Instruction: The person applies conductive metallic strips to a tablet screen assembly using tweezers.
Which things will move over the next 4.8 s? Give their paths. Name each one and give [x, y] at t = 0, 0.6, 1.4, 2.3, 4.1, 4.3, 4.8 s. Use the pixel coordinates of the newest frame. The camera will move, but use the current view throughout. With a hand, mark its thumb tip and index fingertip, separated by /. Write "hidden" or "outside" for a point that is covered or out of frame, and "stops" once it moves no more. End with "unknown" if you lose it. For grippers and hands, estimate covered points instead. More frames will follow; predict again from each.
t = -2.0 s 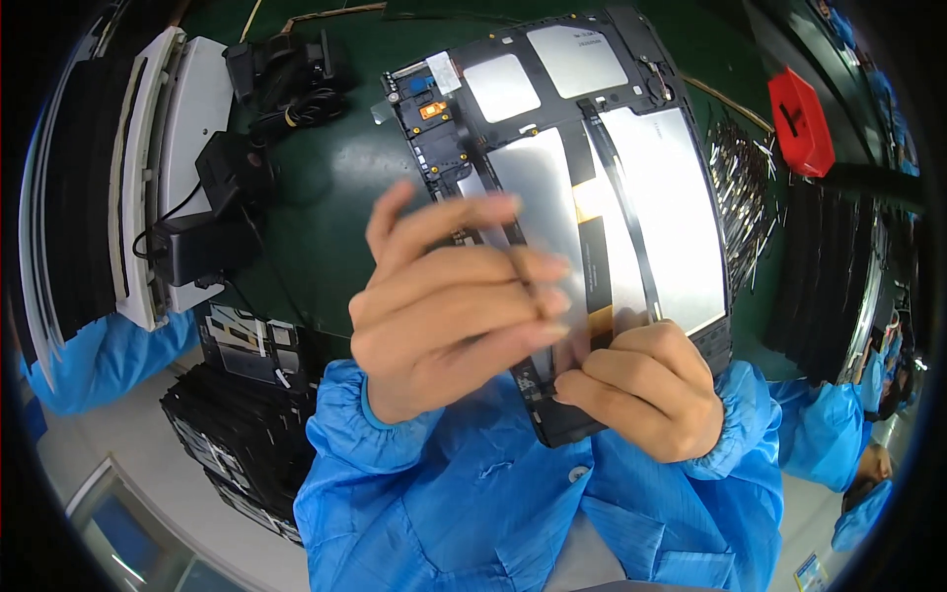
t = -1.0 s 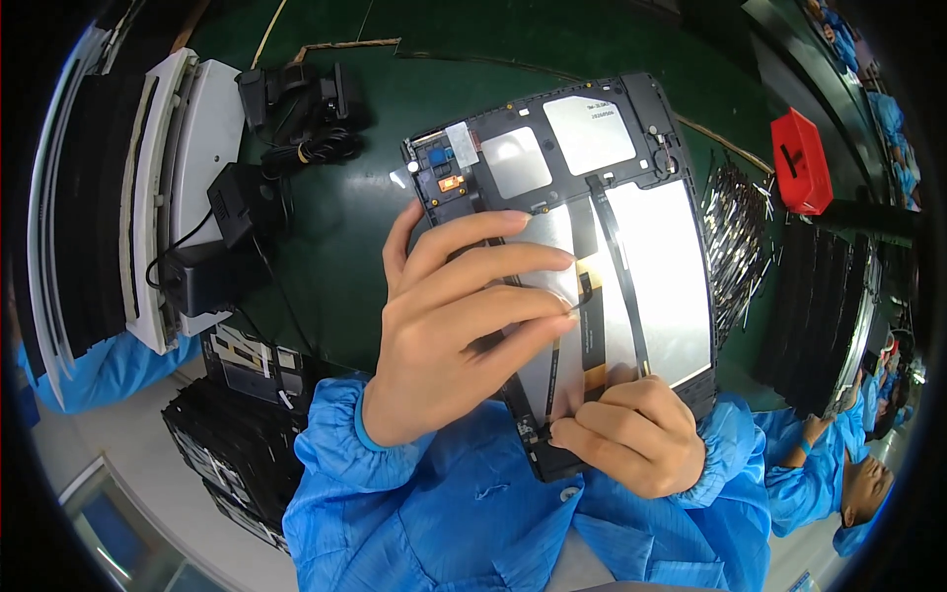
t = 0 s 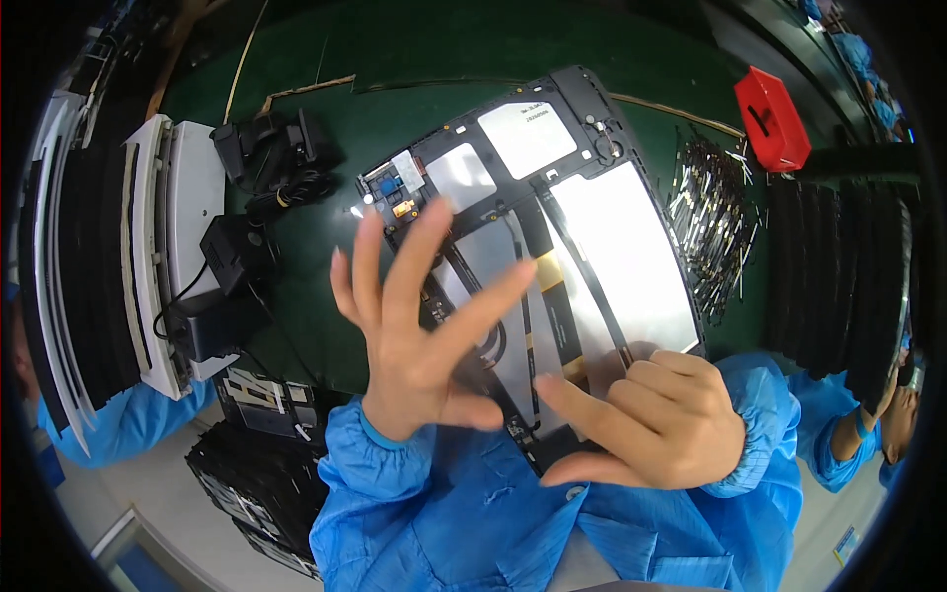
tablet screen assembly: [545, 271] [544, 271] outside hidden hidden hidden hidden
thin black flex strip: hidden hidden hidden hidden [663, 318] [640, 299] [564, 294]
black tweezers: hidden hidden hidden [721, 252] [606, 399] [592, 407] [570, 412]
left hand: [537, 438]/[514, 275] [498, 434]/[401, 323] [461, 370]/[392, 287] [487, 417]/[459, 359] [519, 501]/[509, 412] [447, 469]/[514, 429] [504, 428]/[504, 416]
right hand: [567, 465]/[568, 395] [668, 366]/[699, 270] outside [708, 253]/[709, 253] [587, 402]/[590, 387] [577, 407]/[575, 388] [566, 416]/[566, 396]

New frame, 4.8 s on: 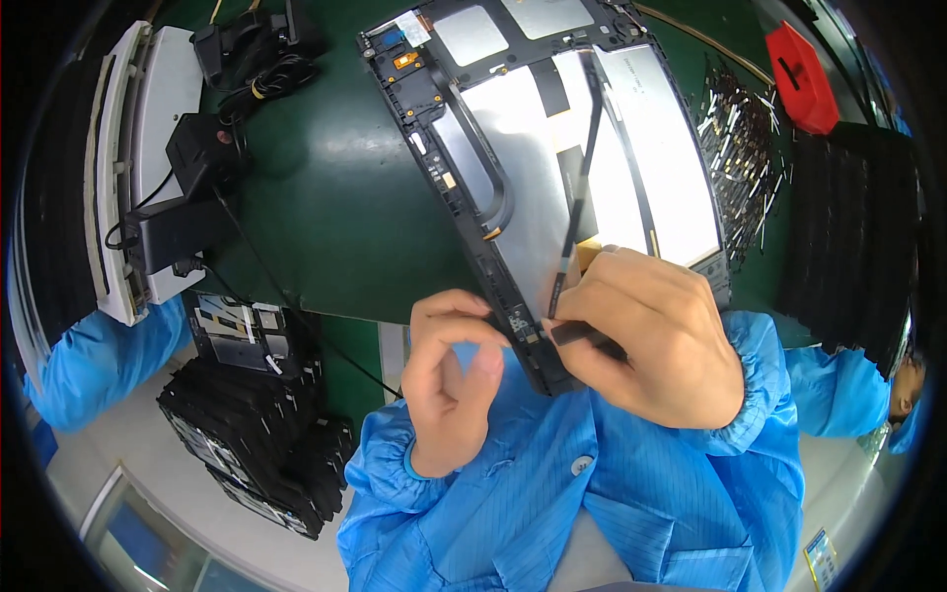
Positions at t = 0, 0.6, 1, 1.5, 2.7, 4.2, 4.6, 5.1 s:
thin black flex strip: [583, 185] [483, 185] [498, 273] [515, 379] [479, 286] [552, 232] [548, 222] [541, 210]
black tweezers: [584, 334] [560, 331] [558, 341] [596, 416] hidden hidden hidden hidden
left hand: [500, 352]/[501, 338] [510, 329]/[493, 313] [513, 324]/[487, 309] [521, 398]/[519, 375] [529, 284]/[510, 257] [537, 212]/[541, 197] [536, 212]/[541, 201] [553, 249]/[533, 186]
right hand: [578, 340]/[581, 312] [578, 338]/[567, 310] [558, 355]/[548, 330] [541, 391]/[550, 372] [639, 358]/[625, 324] [595, 354]/[571, 322] [595, 357]/[571, 325] [585, 350]/[577, 329]

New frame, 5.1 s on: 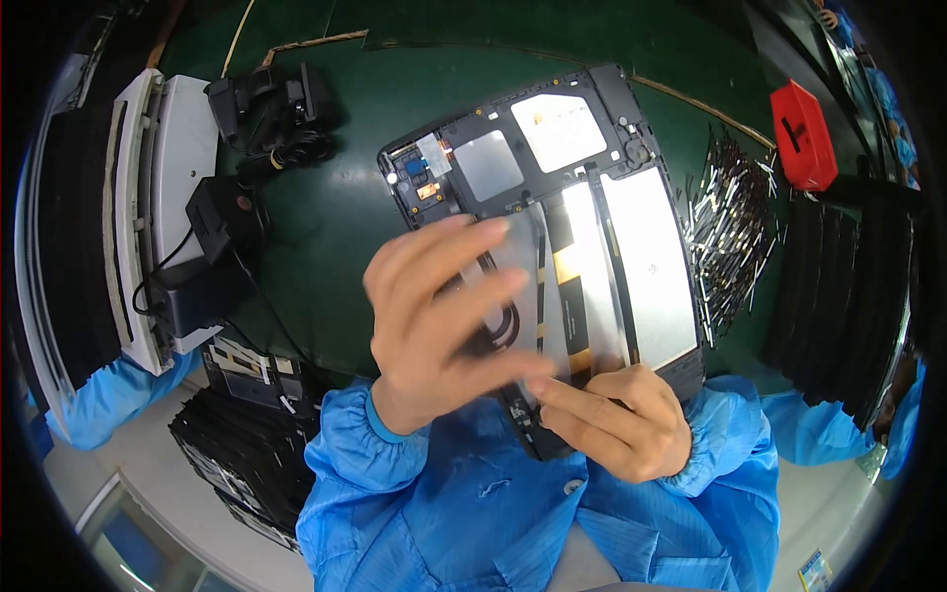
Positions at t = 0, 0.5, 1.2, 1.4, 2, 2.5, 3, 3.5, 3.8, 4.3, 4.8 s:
tablet screen assembly: [555, 259] [555, 259] [560, 261] [579, 258] outside hidden hidden hidden hidden hidden hidden
thin black flex strip: hidden hidden hidden hidden hidden hidden hidden [645, 365] [610, 426] [631, 305] [609, 291]
black tweezers: hidden hidden hidden hidden hidden [735, 209] [730, 260] [693, 377] [641, 473] [585, 400] [559, 381]
left hand: [547, 358]/[533, 302] [544, 327]/[527, 236] [530, 433]/[454, 326] [565, 471]/[474, 332] [466, 365]/[435, 309] [486, 358]/[463, 309] [556, 385]/[560, 353] [584, 382]/[593, 368] [566, 435]/[567, 432] [526, 468]/[516, 392] [475, 415]/[507, 412]
right hand: [571, 425]/[565, 409] [558, 467]/[567, 371] [668, 344]/[691, 276] [699, 332]/[694, 268] outside [715, 205]/[724, 198] [724, 266]/[720, 244] [691, 415]/[708, 387] [578, 454]/[586, 428] [554, 392]/[564, 380] [562, 387]/[565, 369]

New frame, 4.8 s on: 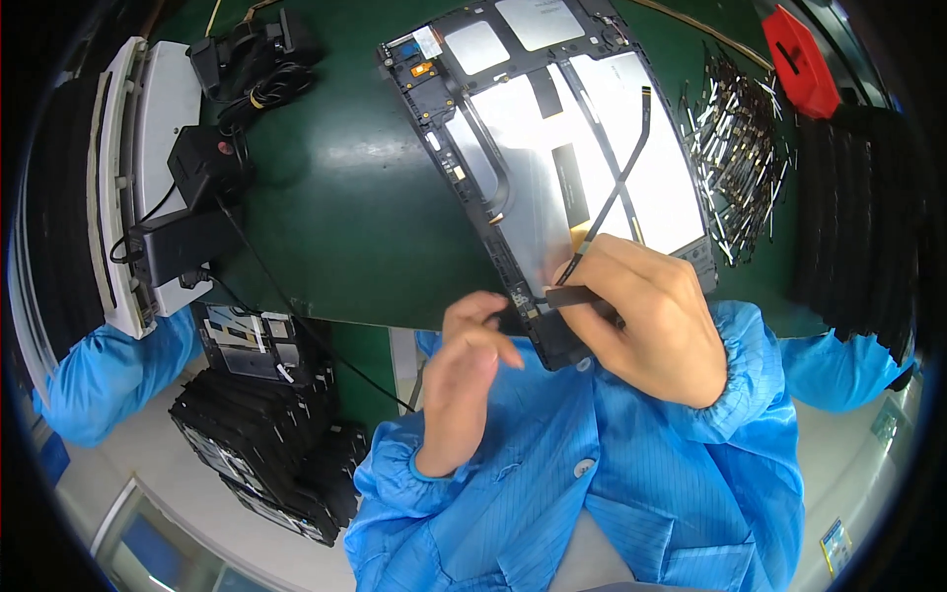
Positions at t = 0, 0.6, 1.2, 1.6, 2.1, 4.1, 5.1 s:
thin black flex strip: [618, 185] [551, 182] [512, 178] [483, 369] [546, 346] [540, 226] [542, 210]
black tweezers: [574, 296] [553, 303] [542, 304] [539, 327] [616, 368] hidden hidden
left hand: [479, 347]/[517, 344] [510, 317]/[502, 310] [515, 308]/[497, 304] [505, 345]/[496, 322] [533, 362]/[527, 336] [527, 206]/[531, 191] [532, 208]/[526, 173]
right hand: [578, 304]/[579, 280] [572, 310]/[574, 294] [569, 310]/[567, 293] [546, 334]/[546, 305] [583, 363]/[566, 338] [591, 331]/[567, 296] [585, 333]/[570, 306]

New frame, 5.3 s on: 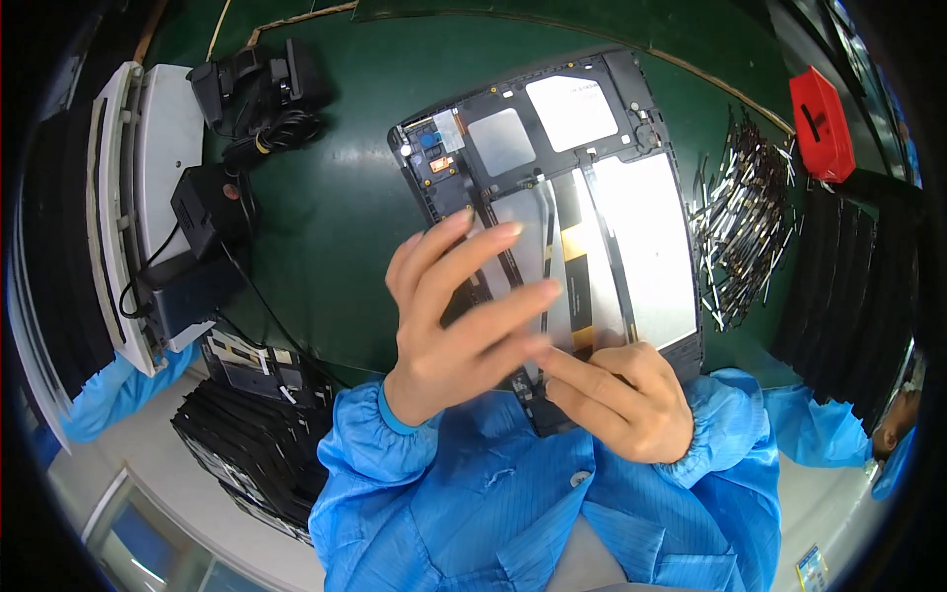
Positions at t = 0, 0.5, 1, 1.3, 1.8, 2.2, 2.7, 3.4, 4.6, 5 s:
tablet screen assembly: [562, 240] [562, 240] [558, 245] [572, 251] outside outside hidden hidden hidden hidden
thin black flex strip: [547, 274] [543, 276] [534, 283] [539, 282] outside hidden hidden hidden hidden hidden
thin black flex strip: hidden hidden hidden hidden hidden hidden hidden [668, 376] [610, 275] [556, 296]
black tweezers: hidden hidden hidden hidden hidden hidden [693, 305] [756, 389] [573, 355] [566, 355]
left hand: [544, 324]/[547, 286] [545, 299]/[541, 219] [484, 400]/[437, 270] [512, 458]/[444, 305] [440, 309]/[421, 251] [420, 302]/[420, 262] [405, 306]/[409, 272] [626, 403]/[630, 391] [504, 384]/[511, 375] [521, 359]/[506, 351]
right hand: [574, 400]/[568, 384] [551, 451]/[556, 358] [651, 349]/[693, 270] [688, 345]/[708, 251] outside outside [699, 309]/[710, 302] [705, 388]/[715, 358] [567, 365]/[569, 349] [564, 366]/[567, 349]

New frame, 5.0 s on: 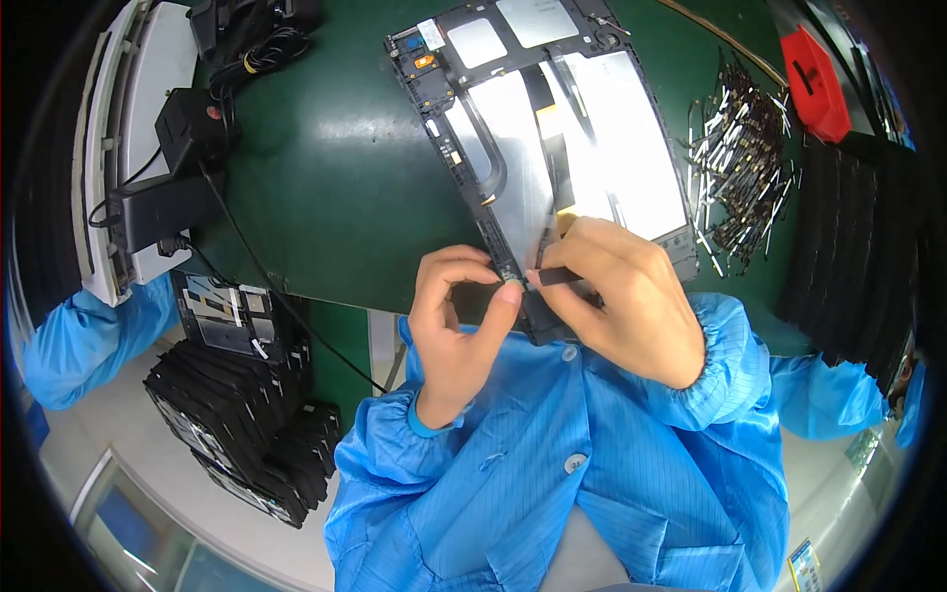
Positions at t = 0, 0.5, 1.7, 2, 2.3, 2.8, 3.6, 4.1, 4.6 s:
thin black flex strip: [547, 207] [538, 170] [542, 217] [518, 217] [501, 225] [585, 171] [551, 161] [529, 169] [516, 172]
black tweezers: [559, 275] [550, 278] [565, 285] [580, 305] [584, 317] [588, 289] [566, 282] [559, 283] [556, 284]
left hand: [509, 288]/[492, 277] [500, 288]/[488, 280] [499, 286]/[488, 281] [505, 303]/[496, 295] [514, 312]/[512, 309] [501, 306]/[496, 301] [506, 289]/[489, 275] [491, 288]/[485, 277] [505, 287]/[490, 277]
right hand: [558, 289]/[561, 267] [556, 287]/[557, 274] [562, 299]/[557, 279] [560, 315]/[551, 298] [551, 331]/[545, 312] [557, 310]/[560, 296] [554, 291]/[558, 274] [556, 290]/[554, 278] [552, 292]/[551, 279]

